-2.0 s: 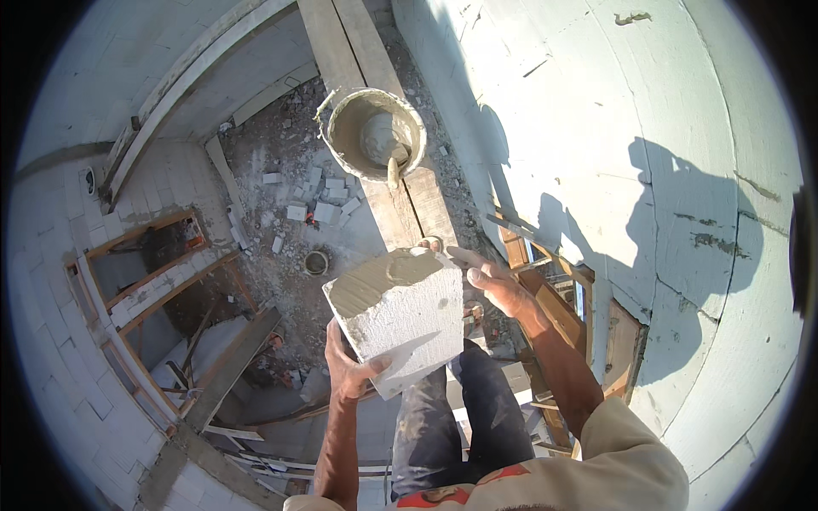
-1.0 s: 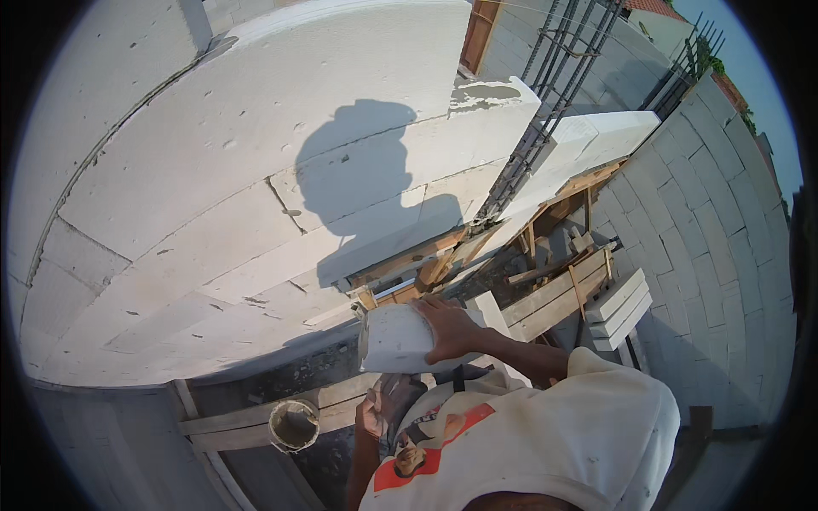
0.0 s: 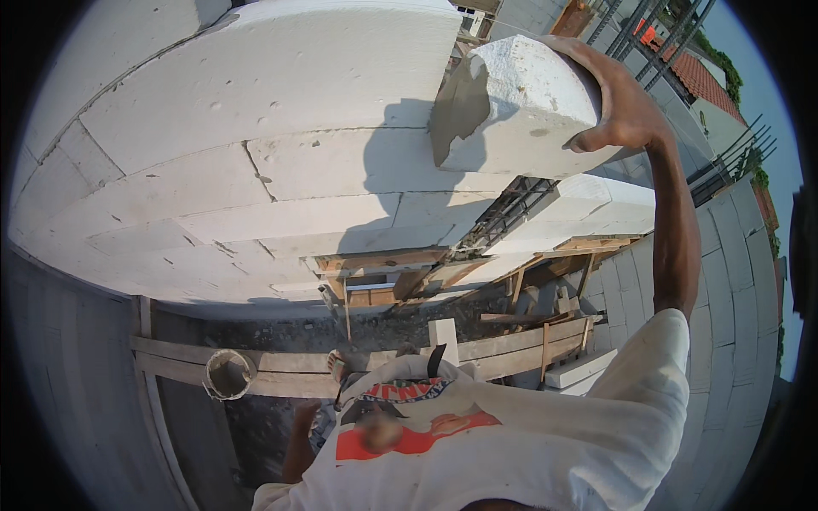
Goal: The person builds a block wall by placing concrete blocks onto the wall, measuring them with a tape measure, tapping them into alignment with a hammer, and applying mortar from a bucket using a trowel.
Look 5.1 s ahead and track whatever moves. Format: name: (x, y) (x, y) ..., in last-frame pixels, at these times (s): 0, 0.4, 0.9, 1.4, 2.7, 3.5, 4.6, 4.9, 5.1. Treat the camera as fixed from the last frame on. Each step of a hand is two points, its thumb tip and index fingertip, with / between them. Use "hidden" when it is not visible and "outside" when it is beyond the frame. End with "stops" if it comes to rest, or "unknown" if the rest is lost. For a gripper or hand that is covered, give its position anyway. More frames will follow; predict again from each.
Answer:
white cut concrete block: (511, 109) (508, 98) (507, 81) (515, 85) (508, 96) (504, 95) stops
left hand: (320, 405)/(318, 407) (330, 415)/(330, 418) (327, 398)/(325, 402) (327, 386)/(325, 389) (462, 35)/(449, 1) (452, 27)/outside (438, 27)/(435, 4) (434, 27)/(430, 8) unknown
right hand: (587, 144)/(557, 46) (575, 121)/(550, 31) (564, 108)/(536, 21) (545, 86)/(533, 40) (529, 144)/(550, 135) stops

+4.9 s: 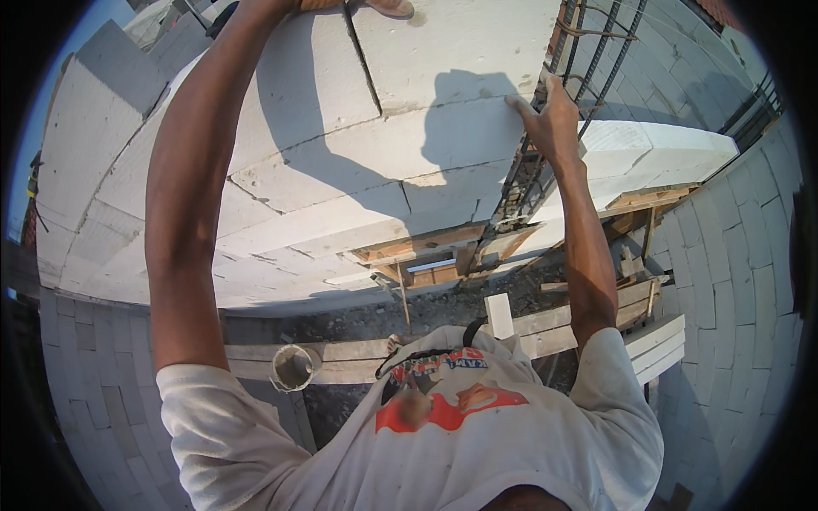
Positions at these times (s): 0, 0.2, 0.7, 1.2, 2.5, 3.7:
white cut concrete block: (454, 49) (459, 51) (454, 53) (468, 53) (429, 48) (429, 48)
right hand: (517, 99)/(541, 77) (516, 100)/(543, 78) (513, 98)/(543, 83) (517, 94)/(546, 80) (390, 234)/(407, 230) unknown

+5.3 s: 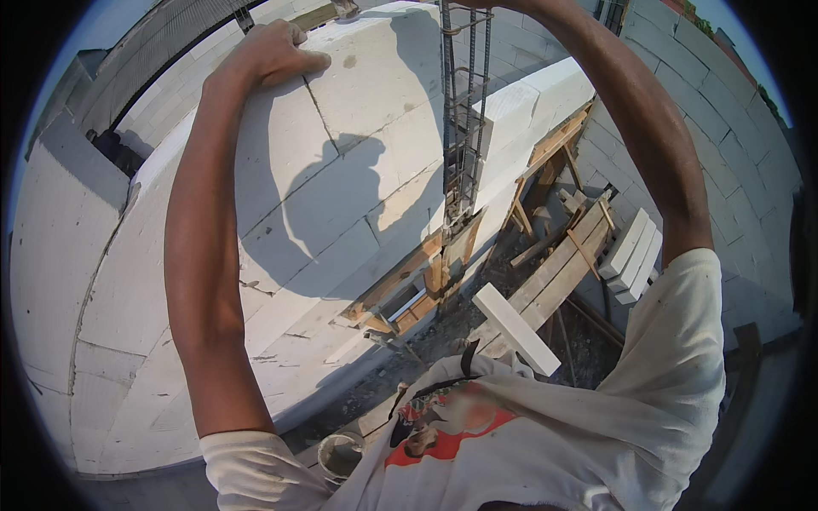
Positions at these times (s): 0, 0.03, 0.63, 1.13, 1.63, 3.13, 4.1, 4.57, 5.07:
claw hammer with wooden handle: (350, 8) (347, 4) (533, 326) (541, 387) (539, 194) (514, 100) stops
left hand: (317, 61)/(296, 44) (316, 60)/(296, 41) (409, 178)/(398, 127) (432, 268)/(421, 228) (404, 405)/(389, 402) (405, 390)/(400, 389) (388, 385)/(389, 386) (389, 383)/(388, 378) (443, 328)/(436, 323)
right hand: outside outside (521, 339)/(525, 347) (534, 395)/(534, 402) (540, 228)/(538, 216) (514, 225)/(511, 225) (517, 403)/(522, 396) (517, 345)/(515, 346) (539, 328)/(540, 324)

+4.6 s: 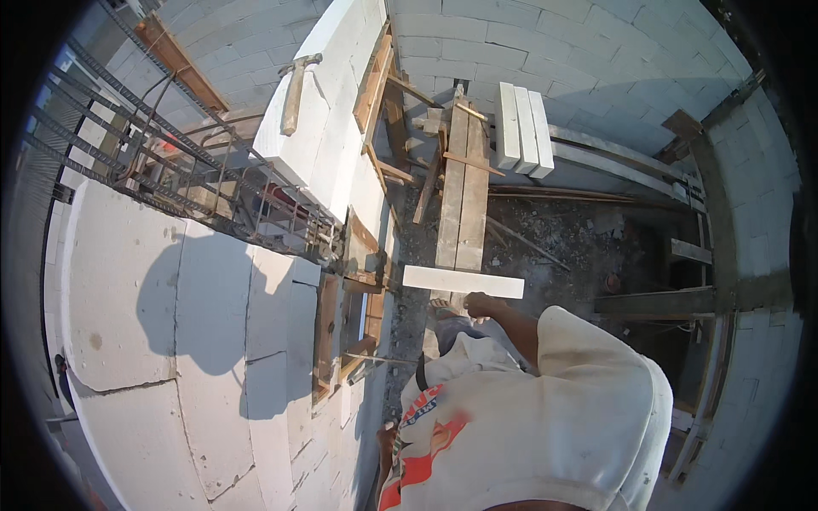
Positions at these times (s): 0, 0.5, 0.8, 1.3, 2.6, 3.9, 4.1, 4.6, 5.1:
mortar bucket: (415, 482) (415, 482) (415, 482) (415, 482) (415, 482) (425, 486) (414, 491) (393, 445) (417, 281)
mortar trowel: hidden hidden hidden hidden (424, 482) (416, 493) (408, 494) (390, 447) (427, 276)
left hand: (394, 421)/(391, 416) (398, 357)/(390, 353) (413, 386)/(412, 385) (450, 386)/(455, 393) (444, 426)/(454, 431) (446, 430)/(456, 431) (447, 429)/(453, 432) (463, 439)/(462, 439) (423, 428)/(421, 429)
right hand: (477, 315)/(475, 316) (487, 282)/(485, 276) (495, 297)/(494, 292) (472, 282)/(483, 279) (428, 496)/(427, 488) (428, 508)/(433, 502) (409, 497)/(414, 491) (394, 447)/(399, 442) (413, 269)/(421, 268)

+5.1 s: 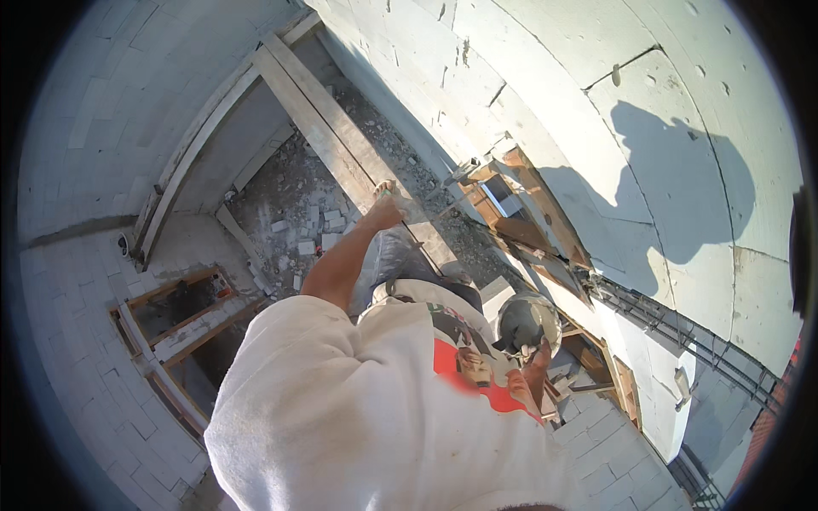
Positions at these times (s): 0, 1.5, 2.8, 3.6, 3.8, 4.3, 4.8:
claw hammer with wooden handle: (683, 383) (683, 397) (679, 408) (674, 457) (675, 462) stops
mortar bucket: (527, 327) (405, 380) (487, 451) (515, 465) (523, 471) (563, 478) (607, 459)
mortar trowel: (524, 339) hidden (494, 455) (524, 472) (530, 475) (565, 483) (608, 464)
left hand: (409, 217)/(406, 211) (675, 388)/(688, 388) (668, 404)/(674, 395) (668, 454)/(675, 443) (668, 458)/(675, 448) (656, 462)/(667, 456) (576, 465)/(585, 436)
right hand: (543, 343)/(537, 347) (390, 392)/(386, 386) (475, 471)/(471, 468) (509, 480)/(506, 477) (520, 483)/(517, 482) (563, 486)/(559, 487) (608, 480)/(604, 477)

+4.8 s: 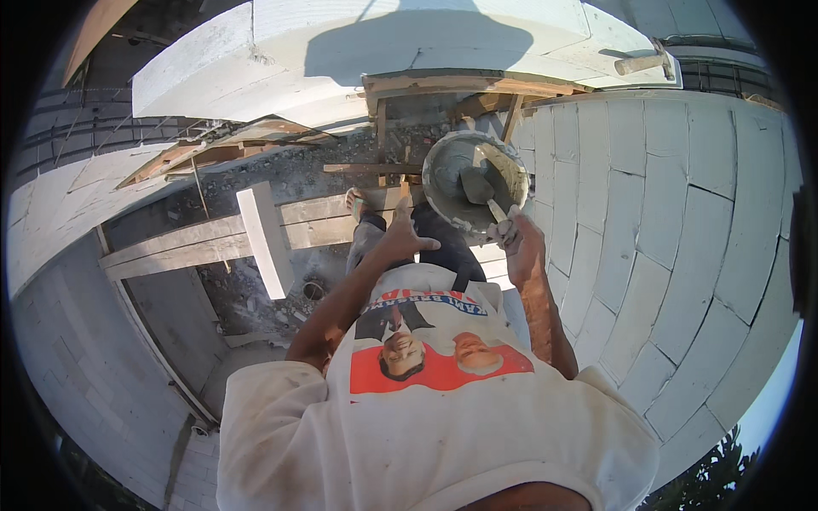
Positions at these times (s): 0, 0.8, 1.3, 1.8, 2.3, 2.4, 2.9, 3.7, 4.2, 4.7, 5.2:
mortar bucket: (474, 185) (308, 205) (311, 236) (321, 227) (252, 218) (237, 218) (221, 219) (229, 246) (223, 244) (214, 237) (211, 220)
mortar trowel: (482, 190) (334, 221) (348, 225) (327, 216) (293, 247) (273, 245) (250, 138) (265, 55) (195, 99) (211, 179) (261, 248)
left hand: (437, 244)/(404, 198) (287, 247)/(276, 251) (289, 273)/(277, 280) (285, 255)/(269, 263) (230, 244)/(215, 249) (219, 249)/(203, 252) (205, 257)/(194, 258) (216, 283)/(214, 286) (215, 278)/(208, 281) (202, 263)/(193, 268) (191, 236)/(177, 242)
right hand: (517, 212)/(505, 215) (328, 240)/(337, 226) (374, 246)/(368, 228) (394, 211)/(378, 204) (331, 267)/(337, 249) (316, 272)/(324, 255) (288, 194)/(290, 197) (288, 113)/(297, 87) (231, 138)/(228, 114) (254, 207)/(255, 183) (293, 248)/(296, 236)

